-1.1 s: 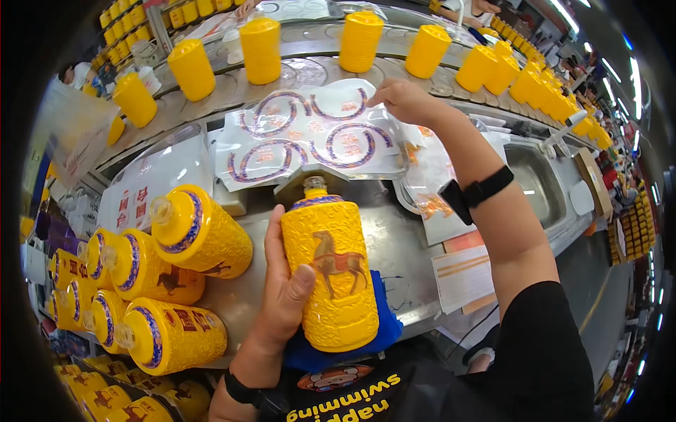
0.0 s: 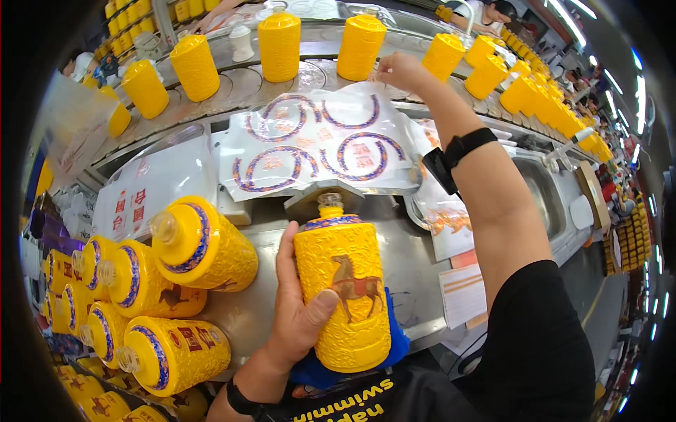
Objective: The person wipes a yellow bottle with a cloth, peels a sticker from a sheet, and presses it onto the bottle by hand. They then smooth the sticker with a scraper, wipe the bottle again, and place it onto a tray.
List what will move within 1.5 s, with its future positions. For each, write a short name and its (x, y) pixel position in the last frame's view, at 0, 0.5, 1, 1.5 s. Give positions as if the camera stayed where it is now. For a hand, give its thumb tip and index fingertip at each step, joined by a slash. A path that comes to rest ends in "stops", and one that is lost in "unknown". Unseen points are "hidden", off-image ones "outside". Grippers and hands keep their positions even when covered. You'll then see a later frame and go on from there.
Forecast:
small character sticker: (375, 74) (373, 147) (361, 333) (362, 321)
left hand: (332, 296)/(300, 225) (328, 282)/(295, 222) (342, 320)/(301, 248) (350, 320)/(297, 253)
right hand: (375, 80)/(383, 74) (460, 158)/(463, 155) (377, 332)/(386, 324) (372, 317)/(383, 304)

